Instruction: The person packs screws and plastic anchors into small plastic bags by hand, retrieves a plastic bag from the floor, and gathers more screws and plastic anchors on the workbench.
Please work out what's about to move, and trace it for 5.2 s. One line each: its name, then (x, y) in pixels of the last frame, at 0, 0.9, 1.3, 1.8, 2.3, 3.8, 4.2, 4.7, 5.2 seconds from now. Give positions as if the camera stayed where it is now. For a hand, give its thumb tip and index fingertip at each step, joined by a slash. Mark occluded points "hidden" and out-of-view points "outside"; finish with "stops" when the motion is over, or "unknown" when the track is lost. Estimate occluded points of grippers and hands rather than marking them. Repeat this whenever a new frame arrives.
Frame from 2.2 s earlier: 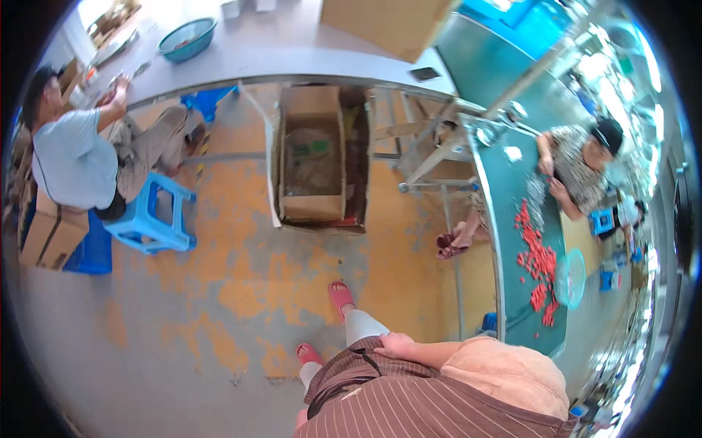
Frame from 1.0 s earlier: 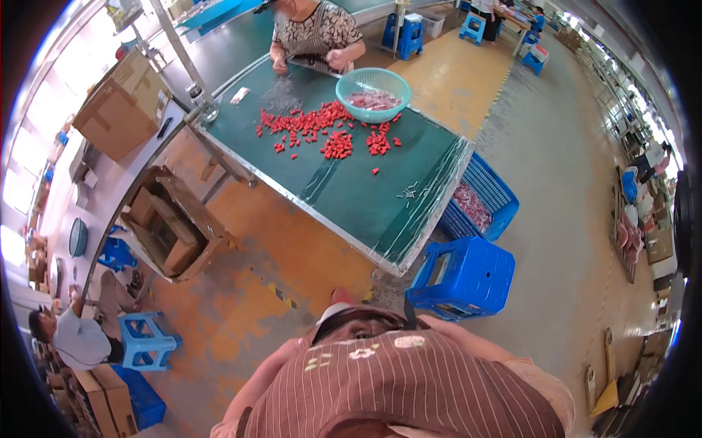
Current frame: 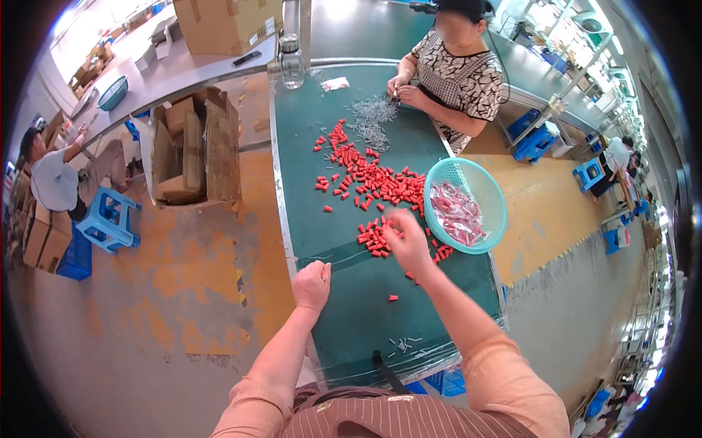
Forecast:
handful of metal screws: (371, 131) (377, 123) (383, 128) (391, 127) (418, 235) (405, 335) stops
pile of red plastic anchors: (378, 183) (378, 183) (378, 183) (378, 183) (378, 183) (377, 186) (386, 186) (379, 191) (388, 202)
stack of small plastic bags: (326, 273) (333, 285) (333, 285) (330, 284) (326, 270) (333, 278) stops
right hand: (387, 234)/(391, 216) (361, 134)/(368, 120) (371, 131)/(379, 129) (381, 120)/(385, 127) (405, 214)/(408, 223) (313, 215)/(311, 210) (338, 194)/(338, 191) (334, 133)/(339, 127) (348, 154)/(353, 152)

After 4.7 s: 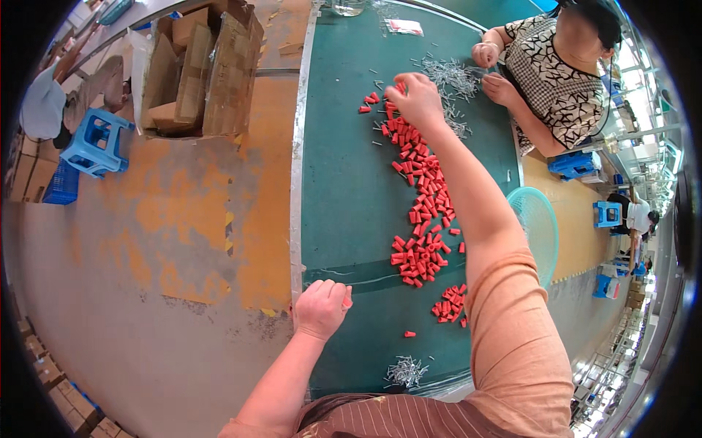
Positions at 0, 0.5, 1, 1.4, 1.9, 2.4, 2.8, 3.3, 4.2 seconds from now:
pile of red plastic anchors: (423, 181) (429, 197) (427, 218) (432, 216) (429, 226) (451, 203) (455, 211) (455, 259) (455, 259)
stack of small plastic bags: (348, 297) (348, 297) (347, 295) (348, 296) (347, 289) (345, 283) (333, 277) (353, 382) (384, 397)
left hand: (347, 290)/(339, 301) (349, 289)/(340, 300) (348, 286)/(339, 298) (349, 287)/(341, 299) (349, 283)/(340, 292) (347, 275)/(338, 284) (339, 273)/(330, 280) (356, 379)/(364, 373) (398, 395)/(400, 392)
right hand: (391, 92)/(399, 85) (401, 124)/(406, 123) (392, 140)/(393, 122) (333, 140)/(344, 128) (418, 198)/(419, 188) (395, 214)/(391, 193) (396, 258)/(387, 240) (421, 365)/(422, 354) (407, 394)/(405, 392)

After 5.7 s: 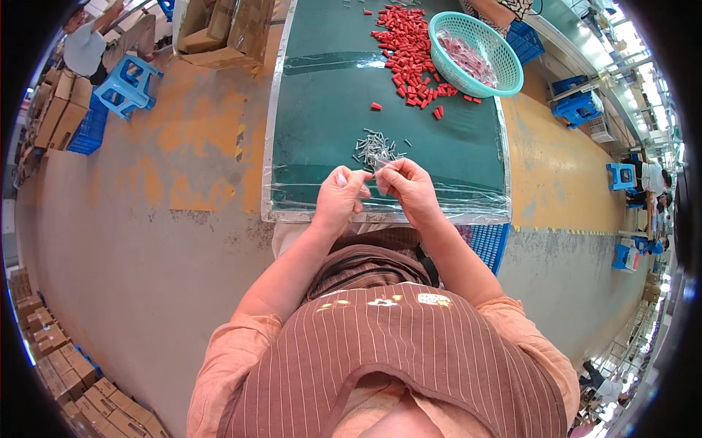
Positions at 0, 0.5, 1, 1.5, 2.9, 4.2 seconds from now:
stack of small plastic bags: (342, 177) (349, 173) (362, 184) (364, 183) (336, 187) (337, 184)
small clear zip bag: (383, 175) (381, 174) (384, 186) (379, 183) (365, 184) (366, 185)
left hand: (363, 172)/(359, 183) (372, 176)/(375, 173) (378, 185)/(377, 186) (381, 185)/(372, 189) (352, 186)/(353, 189) (354, 185)/(353, 188)
right hand: (386, 171)/(386, 170) (389, 178)/(385, 166) (391, 185)/(396, 180) (383, 181)/(385, 179) (394, 154)/(393, 148) (408, 157)/(404, 153)

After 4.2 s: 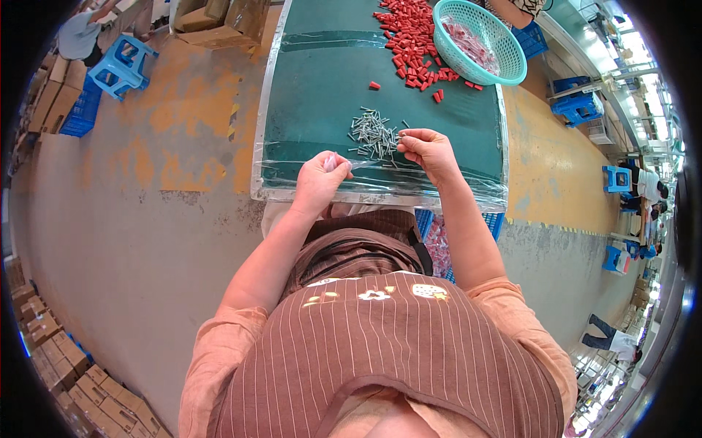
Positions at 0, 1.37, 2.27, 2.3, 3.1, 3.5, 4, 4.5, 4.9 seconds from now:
stack of small plastic bags: (330, 163) (365, 139) (316, 132) (314, 131) (359, 133) (356, 135) (354, 137) (360, 145) (361, 147)
small clear zip bag: (361, 165) (385, 152) (350, 137) (349, 135) (378, 143) (380, 146) (378, 147) (387, 153) (387, 150)
single red plastic anchor: (438, 96) (438, 96) (439, 97) (437, 97) (383, 137) (378, 139) (377, 140) (381, 145) (384, 150)
left hand: (348, 165)/(347, 168) (380, 148)/(377, 155) (337, 138)/(337, 148) (336, 137)/(336, 146) (379, 136)/(376, 140) (377, 138)/(371, 143) (374, 138)/(371, 142) (386, 151)/(383, 152) (385, 154)/(382, 155)
right hand: (405, 139)/(401, 135) (410, 144)/(401, 135) (437, 102)/(441, 100) (435, 103)/(440, 100) (383, 142)/(384, 131) (395, 142)/(391, 132) (387, 150)/(385, 136) (390, 155)/(392, 151) (395, 150)/(396, 145)

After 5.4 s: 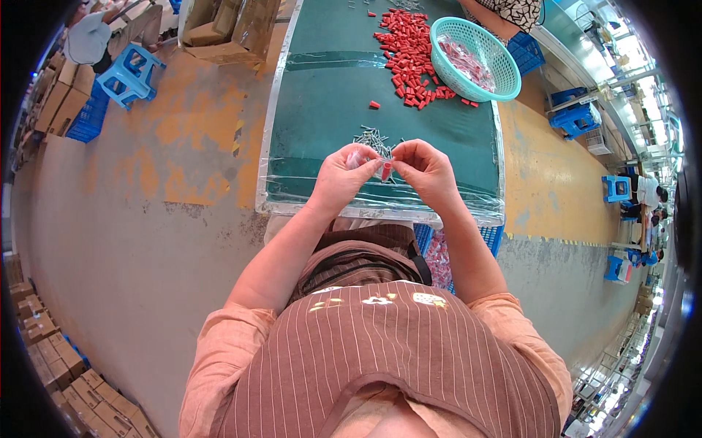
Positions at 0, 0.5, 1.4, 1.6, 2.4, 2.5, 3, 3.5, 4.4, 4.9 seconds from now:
small clear zip bag: (386, 169) (387, 170) (440, 140) (488, 198) hidden hidden hidden hidden hidden hidden
small clear zip bag: hidden hidden hidden hidden hidden hidden (371, 163) (372, 162) (391, 175) (379, 173)
single red plastic anchor: (386, 171) (387, 171) (439, 141) (488, 199) hidden hidden hidden hidden hidden hidden
left hand: (380, 161)/(379, 161) (381, 163)/(379, 162) (364, 164)/(368, 166) (354, 157)/(363, 158) (372, 158)/(384, 157) (371, 158)/(381, 157) (380, 166)/(373, 168) (371, 163)/(370, 169) (367, 165)/(368, 165) (376, 173)/(375, 176)
right hand: (395, 165)/(395, 156) (395, 167)/(395, 156) (449, 145)/(448, 138) (491, 196)/(489, 190) (377, 165)/(373, 162) (378, 167)/(375, 165) (387, 166)/(384, 166) (383, 170)/(380, 168) (399, 169)/(394, 166) (390, 173)/(390, 172)

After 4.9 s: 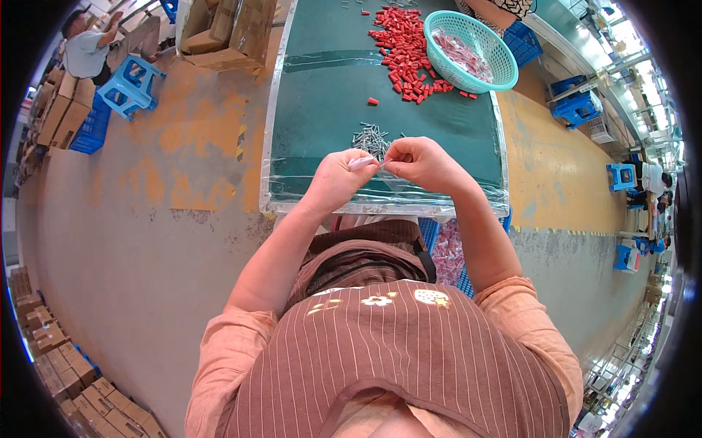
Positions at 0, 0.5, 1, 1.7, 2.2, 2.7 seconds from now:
stack of small plastic bags: (360, 163) (358, 165) (354, 161) (350, 167) (333, 166) (339, 164)
small clear zip bag: (380, 169) (376, 171) (370, 162) (364, 167) (350, 157) (362, 161)
left hand: (377, 169)/(376, 171) (375, 172)/(372, 173) (373, 165)/(370, 166) (365, 166)/(364, 171) (340, 164)/(342, 170) (351, 164)/(349, 168)
right hand: (391, 168)/(390, 167) (386, 171)/(386, 168) (375, 165)/(378, 163) (369, 177)/(368, 176) (377, 132)/(379, 128) (397, 135)/(399, 133)

